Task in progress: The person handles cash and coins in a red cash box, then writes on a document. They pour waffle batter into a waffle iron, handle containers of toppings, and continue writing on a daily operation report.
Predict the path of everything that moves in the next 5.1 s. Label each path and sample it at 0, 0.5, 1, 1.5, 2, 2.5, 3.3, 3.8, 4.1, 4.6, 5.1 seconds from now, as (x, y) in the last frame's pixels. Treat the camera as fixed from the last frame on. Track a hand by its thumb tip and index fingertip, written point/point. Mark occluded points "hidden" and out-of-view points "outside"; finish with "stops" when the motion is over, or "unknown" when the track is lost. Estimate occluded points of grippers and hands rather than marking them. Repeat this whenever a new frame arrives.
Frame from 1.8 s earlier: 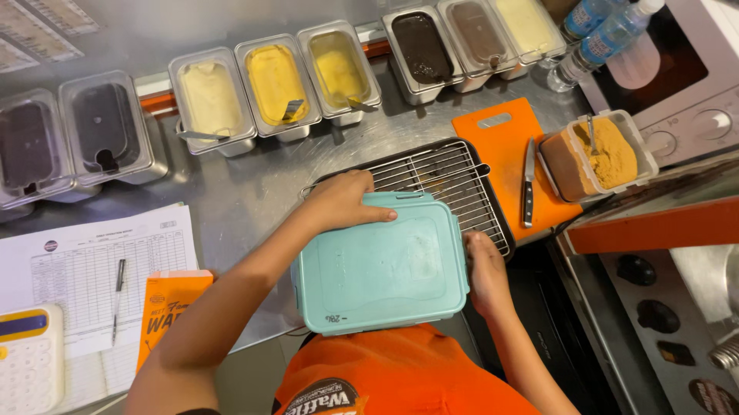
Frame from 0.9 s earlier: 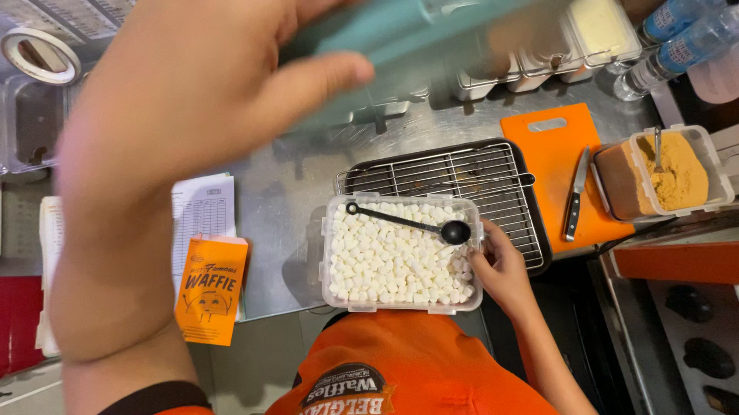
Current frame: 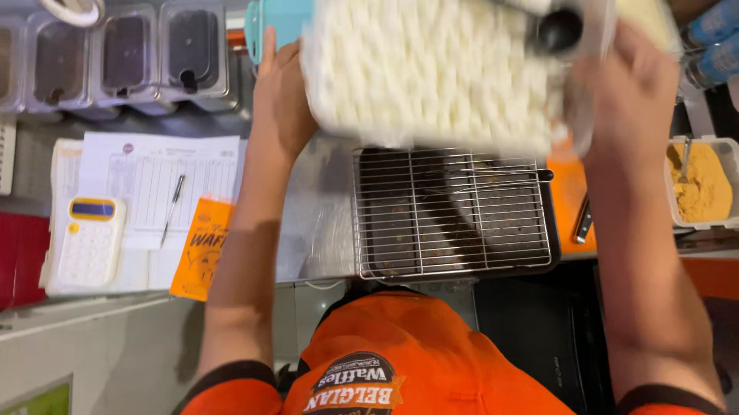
teal plastic lid: (289, 25) (318, 78) (318, 78) hidden hidden hidden hidden hidden hidden hidden hidden
clear tub of marshmallows: (450, 69) (361, 35) (325, 54) hidden hidden hidden hidden hidden hidden hidden hidden
white and yellow calculator: (91, 241) (91, 241) (91, 241) (45, 220) outside outside outside outside outside hidden hidden
orange waffle paper sleeve: (203, 250) (203, 250) (203, 250) (202, 245) (210, 236) (216, 225) (237, 231) (229, 214) stops
black and clear pen: (173, 207) (173, 207) (173, 207) (173, 207) (173, 207) (170, 193) (36, 129) (4, 137) (6, 138) (20, 138) hidden
daily operation report sheet: (159, 190) (159, 190) (159, 190) (159, 190) (159, 190) (160, 186) (193, 202) (185, 185) (181, 182) stops
left hand: (316, 84)/(318, 55) (207, 350)/(209, 346) (101, 283)/(89, 278) (93, 255)/(25, 223) outside (167, 214)/(162, 215) (80, 121)/(83, 123) (41, 133)/(48, 143) (43, 134)/(48, 143) (44, 132)/(47, 145) (49, 136)/(50, 159)
right hand: (591, 66)/(582, 49) outside (389, 83)/(381, 63) (235, 233)/(258, 184) (243, 197)/(246, 198) (239, 185)/(244, 188) (265, 197)/(269, 193) (262, 184)/(265, 184) stops

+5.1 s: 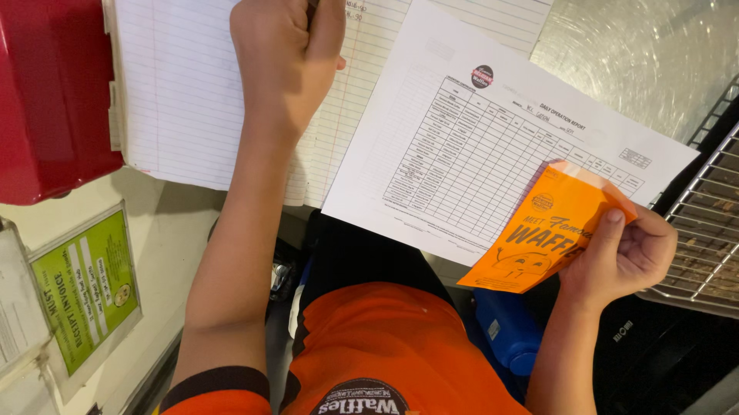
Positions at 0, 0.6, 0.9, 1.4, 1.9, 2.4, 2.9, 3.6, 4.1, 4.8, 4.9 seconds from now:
left hand: outside/(321, 45) outside/(322, 55) (333, 1)/(327, 55) (335, 6)/(329, 58) (343, 7)/(334, 62) (341, 14)/(324, 65) (340, 14)/(325, 65) (349, 7)/(319, 66) (354, 2)/(320, 65) stops

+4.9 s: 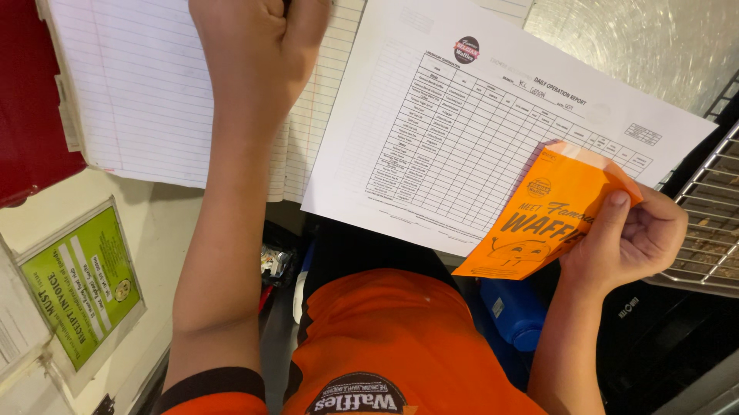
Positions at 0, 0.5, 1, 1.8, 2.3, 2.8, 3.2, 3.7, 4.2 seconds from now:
orange waffle paper sleeve: (543, 212) (542, 212) (534, 208) (557, 243) (725, 318) (735, 336) stops
black and clear pen: hidden hidden (184, 28) (432, 232) (474, 296) (188, 361) outside hidden outside
daily operation report sheet: (501, 124) (502, 125) (510, 149) (597, 285) (612, 323) (590, 359) (572, 361) (496, 349) (419, 399)
stained daily operation report sheet: hidden hidden hidden hidden hidden hidden outside hidden (665, 340)
left hand: outside/(286, 44) outside/(286, 43) outside (443, 214)/(457, 189) (494, 283)/(503, 270) (175, 342)/(167, 348) outside unknown
right hand: (625, 189)/(631, 193) (627, 188)/(629, 193) (622, 191)/(627, 191) (685, 285)/(684, 294) outside (549, 352)/(581, 329) (538, 345)/(553, 330) (462, 337)/(464, 319) (435, 400)/(510, 316)

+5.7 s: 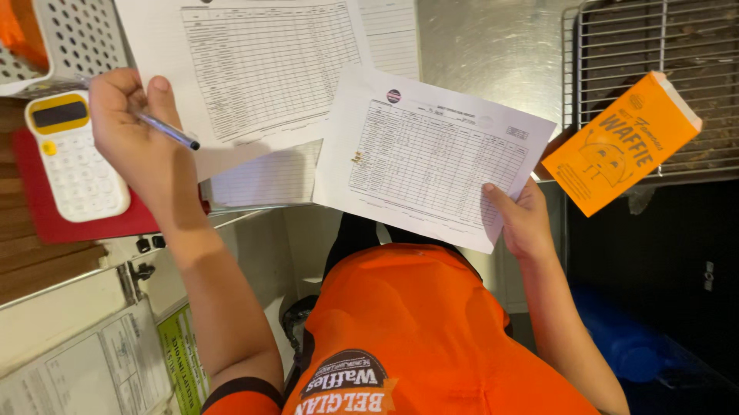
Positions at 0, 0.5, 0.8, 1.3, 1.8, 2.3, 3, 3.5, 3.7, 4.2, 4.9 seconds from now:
black and clear pen: (156, 124) (42, 181) (223, 159) (274, 164) (210, 81) (236, 48) (246, 45) (229, 45) (248, 45) (257, 47) (235, 52)
daily operation report sheet: (248, 69) (224, 68) (382, 166) (380, 164) (314, 46) (314, 59) (315, 56) (314, 52) stops
stained daily operation report sheet: (430, 159) (430, 152) (426, 127) (420, 87) (351, 1) outside outside (344, 2) stops
left hand: (153, 82)/(148, 89) (22, 113)/(15, 100) (234, 119)/(221, 92) (293, 151)/(276, 123) (232, 75)/(212, 51) (275, 24)/(275, 22) (277, 31)/(283, 43) (276, 31)/(284, 46) (286, 32)/(292, 46) (290, 32)/(294, 50) (275, 28)/(276, 29)
right hand: (488, 187)/(490, 167) (479, 168)/(483, 147) (477, 147)/(483, 116) (477, 141)/(498, 105) (416, 43)/outside (409, 25)/outside (411, 20)/outside (411, 23)/(414, 2) (409, 22)/(413, 3) (409, 23)/(413, 4) (407, 29)/(415, 11)

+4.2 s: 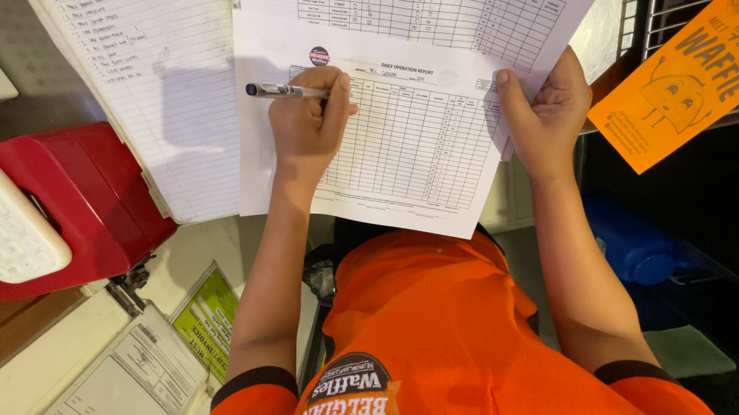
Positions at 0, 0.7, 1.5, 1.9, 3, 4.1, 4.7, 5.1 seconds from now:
black and clear pen: (298, 91) (270, 108) (284, 91) (279, 92) (276, 105) (257, 87) (300, 103) (257, 95)
left hand: (344, 75)/(345, 94) (325, 78)/(325, 75) (331, 78)/(332, 92) (333, 77)/(340, 89) (328, 83)/(333, 86) (321, 81)/(331, 90) (343, 89)/(346, 98) (317, 81)/(332, 96)
right hand: (505, 73)/(518, 48) (499, 81)/(518, 58) (500, 81)/(518, 67) (501, 80)/(518, 62) stops

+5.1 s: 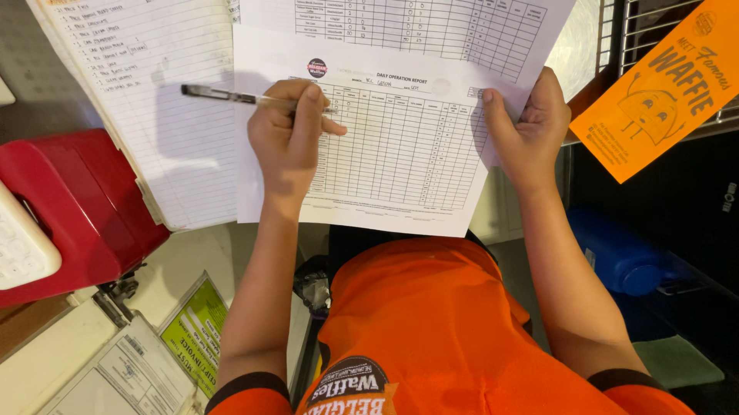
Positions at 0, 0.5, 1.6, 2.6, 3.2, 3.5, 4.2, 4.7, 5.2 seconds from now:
black and clear pen: (256, 100) (265, 110) (293, 117) (267, 120) (277, 120) (283, 124) (304, 136) (260, 127) (292, 120)
left hand: (314, 88)/(328, 103) (316, 96)/(324, 107) (339, 102)/(343, 112) (317, 102)/(325, 112) (322, 103)/(329, 115) (324, 106)/(329, 115) (333, 111)/(331, 124) (323, 103)/(323, 103) (338, 107)/(342, 120)

